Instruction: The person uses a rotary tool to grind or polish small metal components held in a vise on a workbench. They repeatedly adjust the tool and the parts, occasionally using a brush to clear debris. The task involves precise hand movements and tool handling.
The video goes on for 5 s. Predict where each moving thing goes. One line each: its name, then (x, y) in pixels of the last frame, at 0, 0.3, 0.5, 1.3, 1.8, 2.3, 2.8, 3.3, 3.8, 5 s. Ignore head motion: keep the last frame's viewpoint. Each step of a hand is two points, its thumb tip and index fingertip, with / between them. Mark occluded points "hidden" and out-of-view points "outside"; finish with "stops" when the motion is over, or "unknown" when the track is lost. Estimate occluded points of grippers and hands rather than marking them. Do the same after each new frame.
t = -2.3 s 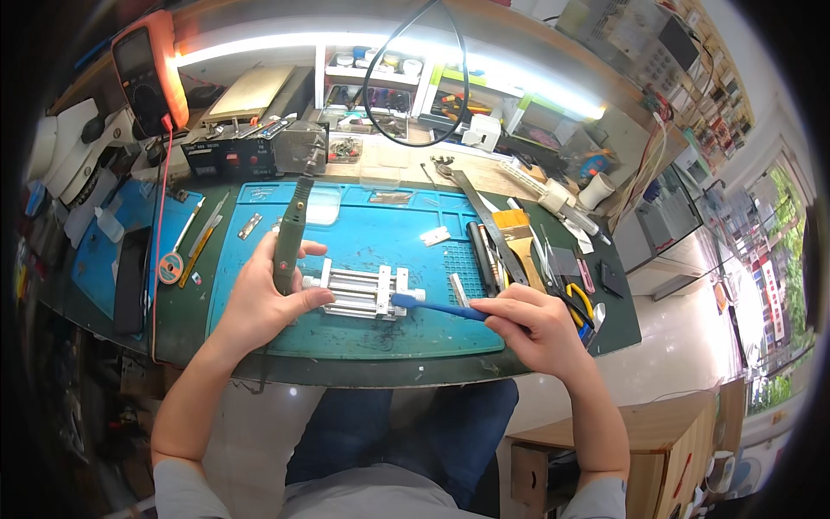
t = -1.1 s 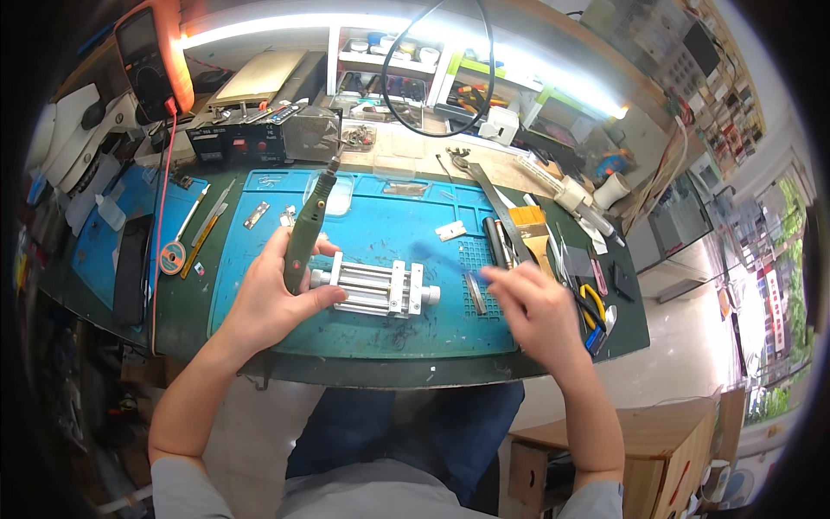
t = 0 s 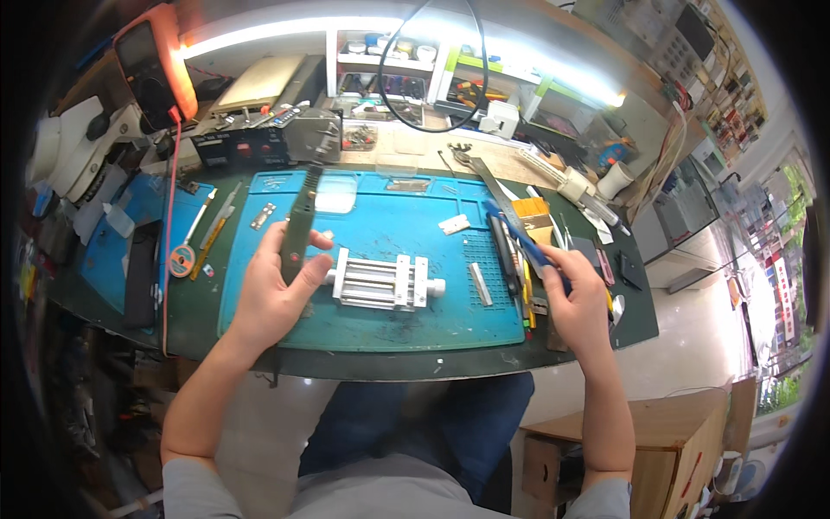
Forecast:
green rotary tool: (300, 223) (311, 232) (345, 276) (291, 432) (300, 449) (309, 426) (314, 430) stops
blue brush: (525, 243) (541, 248) (548, 272) stops
small cutting disc bit: hidden hidden hidden (250, 355) (254, 393) (265, 378) (260, 380) (263, 382) (267, 391) (271, 385)
small chuck nut with brass collet: (318, 158) (345, 173) (375, 207) (263, 372) (268, 408) (279, 390) (276, 393) (279, 395) stops
left hand: (329, 260)/(318, 244) (325, 266)/(321, 240) (357, 320)/(349, 283) (250, 390)/(290, 367) (254, 410)/(292, 398) (271, 393)/(287, 386) (278, 399)/(272, 355) (276, 409)/(270, 355) (277, 412)/(268, 353) (275, 394)/(276, 366)
right hand: (548, 271)/(545, 251) (545, 263)/(552, 238) (424, 293)/(425, 253) (281, 399)/(282, 413) (295, 420)/(286, 448) (296, 415)/(299, 406) (298, 422)/(303, 413) (303, 426)/(305, 419) stops

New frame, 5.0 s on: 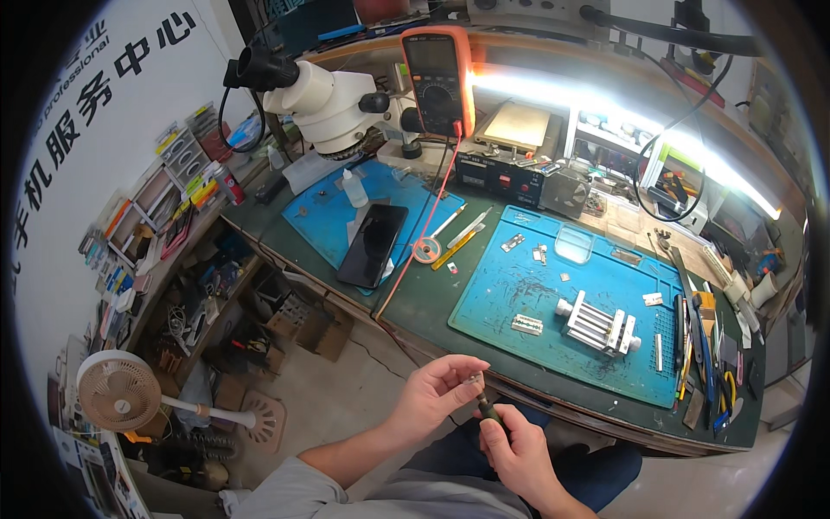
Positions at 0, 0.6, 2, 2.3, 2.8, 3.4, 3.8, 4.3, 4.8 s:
green rotary tool: (497, 431) (498, 429) (474, 297) (485, 277) (490, 288) stops
small cutting disc bit: (472, 379) (474, 384) (432, 242) (434, 218) (449, 232) (455, 236) (455, 240) (445, 239) (445, 246)
small chuck nut with brass collet: (479, 393) (481, 395) (445, 249) (443, 225) (458, 236) (465, 241) (463, 242) (455, 245) (453, 253)
left hand: (476, 387)/(485, 365) (481, 395)/(489, 352) (440, 248)/(460, 255) (434, 223)/(447, 218) (451, 239)/(461, 233) (456, 239)/(461, 231) (460, 246)/(463, 239) (447, 241)/(448, 232) (434, 243)/(436, 233)
right hand: (482, 426)/(481, 419) (486, 425)/(489, 416) (457, 283)/(464, 287) (472, 255)/(489, 250) (471, 250)/(472, 242) (475, 249)/(478, 247) (476, 258)/(472, 244) (470, 259)/(467, 252) (467, 262)/(474, 268)

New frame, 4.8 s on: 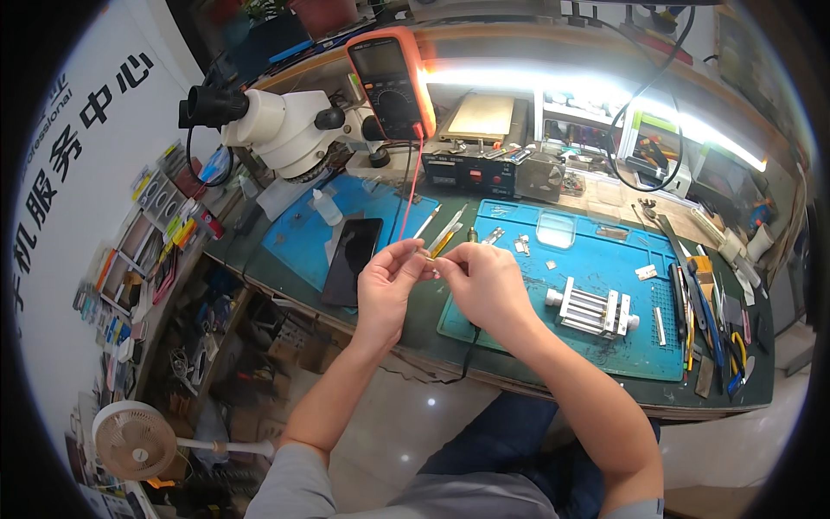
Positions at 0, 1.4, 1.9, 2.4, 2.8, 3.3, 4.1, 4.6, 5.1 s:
small cutting disc bit: (423, 253) (301, 234) stops
large grey cutting disc bit: (281, 237) (276, 243) (321, 272) (411, 302) (419, 304) (420, 305) (421, 306) (422, 306) (409, 290)
small chuck nut with brass collet: (432, 258) (457, 261) (469, 256) (425, 289) (426, 288) (423, 290) (424, 290) (425, 290) (433, 276)
left hand: (412, 251)/(413, 241) (282, 234)/(271, 228) (314, 273)/(323, 265) (408, 305)/(417, 297) (412, 310)/(422, 297) (409, 308)/(417, 298) (407, 312)/(417, 300) (407, 307)/(416, 298) (398, 294)/(404, 282)
right hand: (447, 265)/(456, 271) (466, 267)/(473, 263) (478, 263)/(481, 260) (434, 295)/(439, 285) (436, 296)/(442, 288) (434, 297)/(440, 288) (435, 297)/(440, 288) (434, 297)/(440, 287) (445, 282)/(440, 270)

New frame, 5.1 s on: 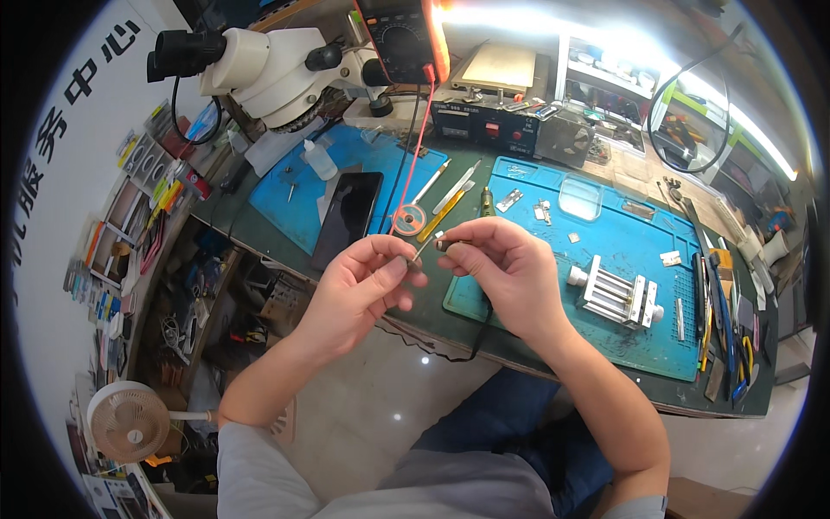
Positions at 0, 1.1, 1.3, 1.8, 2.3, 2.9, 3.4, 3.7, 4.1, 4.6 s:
green rotary tool: (488, 247) (488, 247) (488, 247) (488, 247) (487, 249) (505, 364) (518, 383) (519, 390) (518, 390) (527, 408)
large grey cutting disc bit: (414, 261) (402, 258) (406, 262) (416, 271) (402, 270) (406, 336) (418, 350) (435, 352) (449, 349) (485, 357)
small chuck nut with brass collet: (442, 244) (423, 254) (426, 260) (426, 270) (412, 268) (415, 339) (425, 351) (438, 350) (457, 353) (505, 377)
left hand: (399, 264)/(408, 249) (401, 270)/(418, 244) (406, 274)/(422, 248) (416, 287)/(428, 259) (404, 284)/(412, 259) (400, 352)/(421, 330) (411, 366)/(431, 336) (420, 356)/(450, 333) (441, 370)/(470, 326) (509, 403)/(519, 280)
right hand: (456, 251)/(451, 237) (456, 259)/(449, 240) (459, 256)/(452, 235) (447, 271)/(446, 243) (486, 257)/(499, 227) (499, 382)/(511, 348) (513, 400)/(529, 367) (521, 412)/(539, 374) (516, 411)/(538, 371) (507, 423)/(517, 385)

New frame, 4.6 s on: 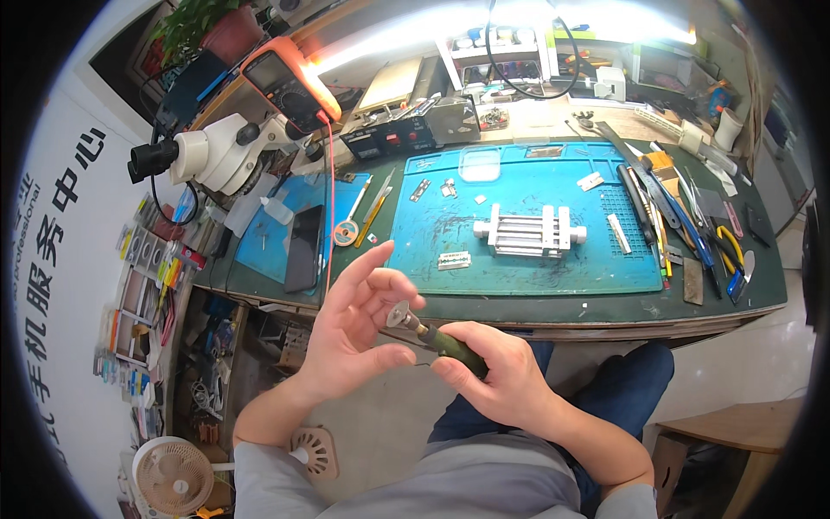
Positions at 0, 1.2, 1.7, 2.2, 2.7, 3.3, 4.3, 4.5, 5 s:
green rotary tool: (459, 354) (481, 358) (483, 358) (484, 357) (487, 352) (486, 351) (499, 356) stops
large grey cutting disc bit: (398, 313) (430, 306) (433, 304) (437, 300) (448, 294) (448, 291) (448, 301) (438, 317) (436, 328)
small chuck nut with brass collet: (411, 323) (444, 319) (448, 318) (450, 316) (459, 311) (460, 310) (462, 319) (457, 330) (459, 338)
left hand: (414, 342)/(387, 240) (445, 331)/(426, 233) (452, 331)/(443, 231) (449, 325)/(433, 228) (458, 310)/(450, 231) (455, 309)/(450, 228) (457, 329)/(450, 235) (463, 335)/(449, 230) (468, 362)/(451, 237)
right hand: (436, 368)/(442, 335) (460, 369)/(460, 338) (465, 370)/(459, 348) (469, 366)/(461, 347) (477, 358)/(462, 349) (479, 354)/(460, 349) (479, 365)/(474, 344) (476, 365)/(490, 330) (477, 367)/(493, 334)

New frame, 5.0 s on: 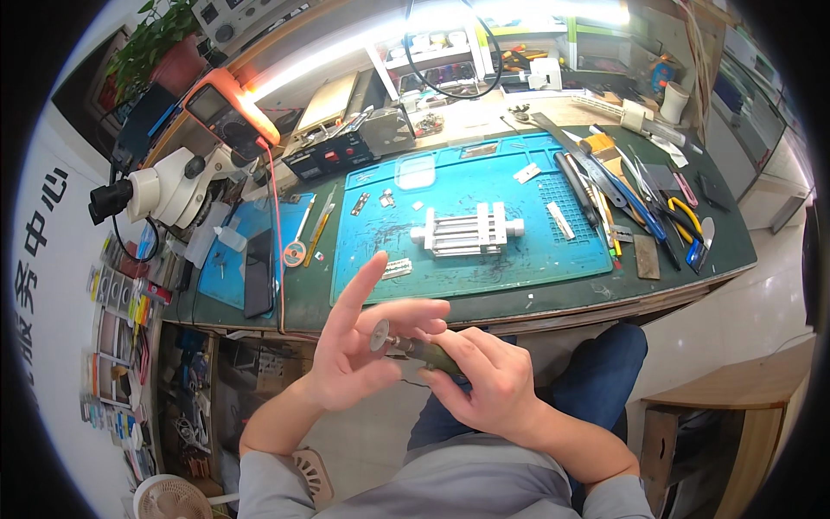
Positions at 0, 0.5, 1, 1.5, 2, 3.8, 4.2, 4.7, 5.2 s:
green rotary tool: (446, 361) (445, 365) (449, 372) (448, 395) (468, 344) (530, 259) (502, 295) (503, 207) (486, 178)
large grey cutting disc bit: (380, 336) (378, 340) (385, 333) (388, 341) (418, 248) (503, 149) (445, 194) (420, 144) (398, 103)
small chuck nut with brass collet: (401, 344) (396, 348) (402, 344) (403, 357) (429, 271) (510, 170) (457, 211) (435, 159) (414, 114)
left hand: (409, 366)/(379, 247) (399, 369)/(368, 251) (408, 361)/(384, 247) (407, 369)/(404, 259) (437, 314)/(437, 246) (443, 315)/(446, 259) (473, 306)/(490, 280) (472, 212)/(471, 174) (467, 175)/(487, 159)
right hand: (427, 369)/(436, 336) (427, 369)/(439, 339) (427, 384)/(423, 357) (440, 384)/(412, 399) (477, 358)/(442, 311) (521, 265)/(510, 214) (518, 279)/(485, 249) (558, 197)/(524, 166) (527, 208)/(503, 175)

